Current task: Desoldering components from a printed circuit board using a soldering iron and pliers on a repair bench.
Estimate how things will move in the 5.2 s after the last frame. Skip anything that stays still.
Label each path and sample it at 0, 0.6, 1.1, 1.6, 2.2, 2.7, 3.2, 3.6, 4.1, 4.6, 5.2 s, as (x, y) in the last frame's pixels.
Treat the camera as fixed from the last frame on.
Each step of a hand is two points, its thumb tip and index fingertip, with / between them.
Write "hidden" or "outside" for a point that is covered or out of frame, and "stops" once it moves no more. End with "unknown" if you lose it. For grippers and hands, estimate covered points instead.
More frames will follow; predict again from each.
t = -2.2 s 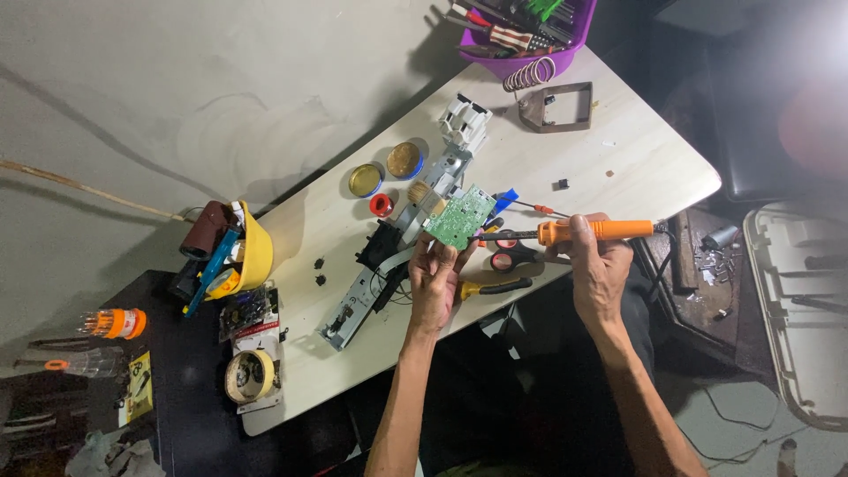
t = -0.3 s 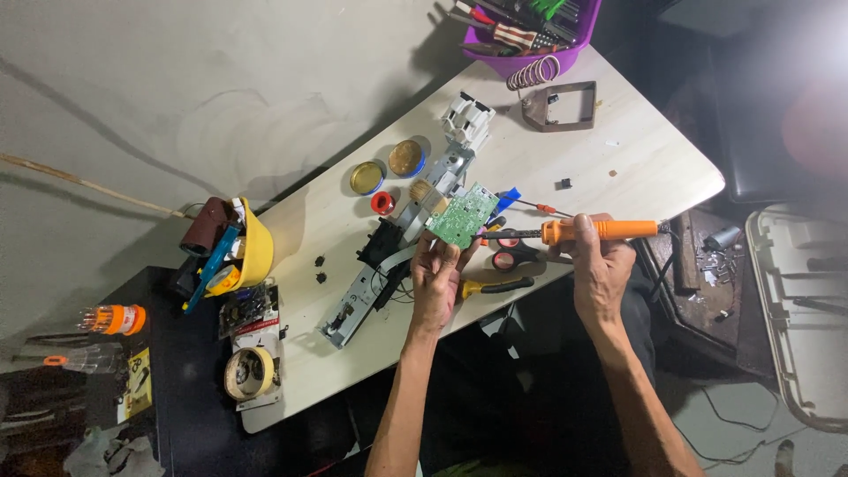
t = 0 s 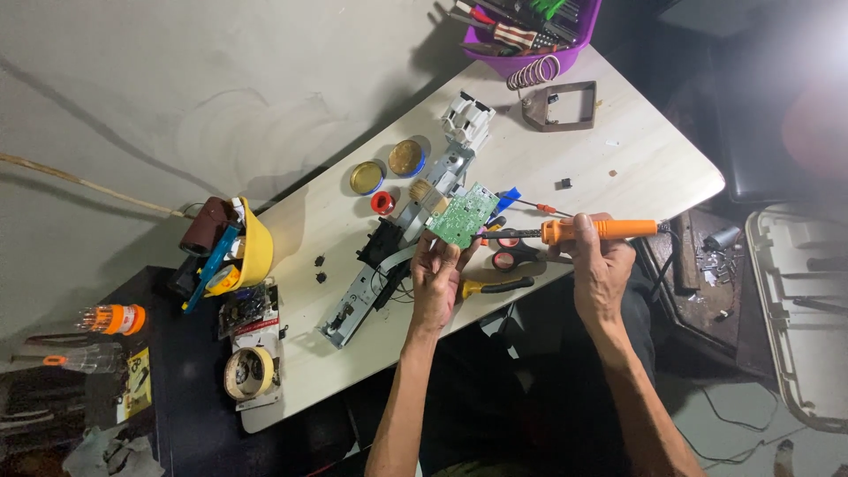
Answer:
orange soldering iron: (567, 232) (567, 230) (567, 231) (567, 232) (569, 232) (566, 232) (577, 239) (563, 279) (547, 287) (544, 286) (540, 291)
right hand: (582, 218)/(562, 221) (578, 217)/(558, 224) (581, 219)/(560, 222) (578, 216)/(558, 223) (583, 220)/(562, 224) (583, 220)/(562, 223) (592, 226)/(573, 227) (557, 277)/(568, 267) (537, 293)/(549, 281) (535, 291)/(545, 280) (529, 298)/(537, 286)

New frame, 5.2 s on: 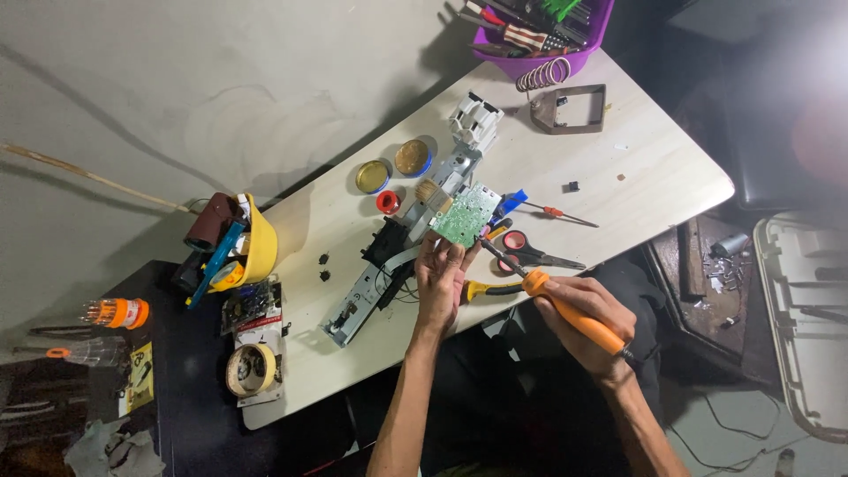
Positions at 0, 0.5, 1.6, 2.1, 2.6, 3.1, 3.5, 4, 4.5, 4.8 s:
orange soldering iron: (546, 291) (535, 304) (526, 304) (525, 304) (562, 287) (554, 288) (554, 285) (560, 282) stops
right hand: (535, 298)/(544, 286) (521, 312)/(527, 302) (515, 313)/(523, 300) (513, 313)/(524, 299) (563, 293)/(570, 283) (551, 294)/(558, 286) (547, 289)/(556, 275) (562, 281)/(569, 265) stops

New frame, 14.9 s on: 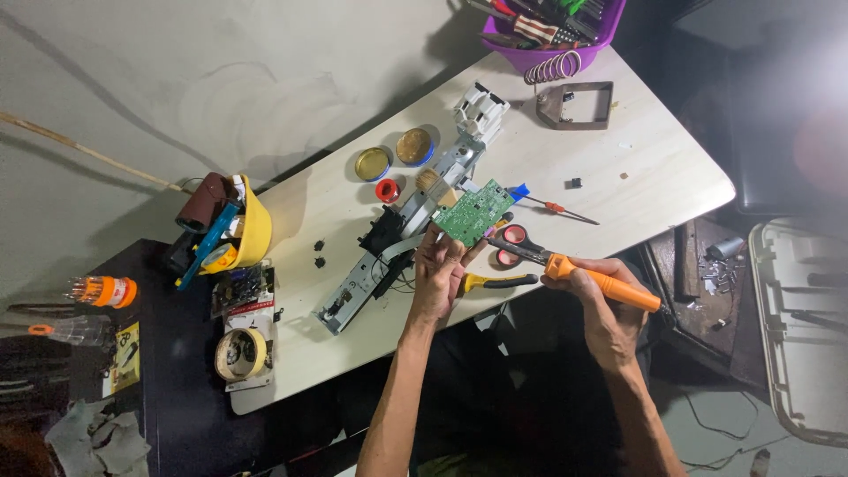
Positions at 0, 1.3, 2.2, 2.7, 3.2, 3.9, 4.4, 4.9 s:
orange soldering iron: (574, 273) (573, 271) (583, 272) (597, 216) (575, 184) (568, 189) stops
right hand: (573, 271)/(570, 258) (572, 269)/(567, 260) (584, 266)/(578, 261) (607, 207)/(595, 203) (582, 159)/(569, 185) (572, 166)/(561, 203) stops

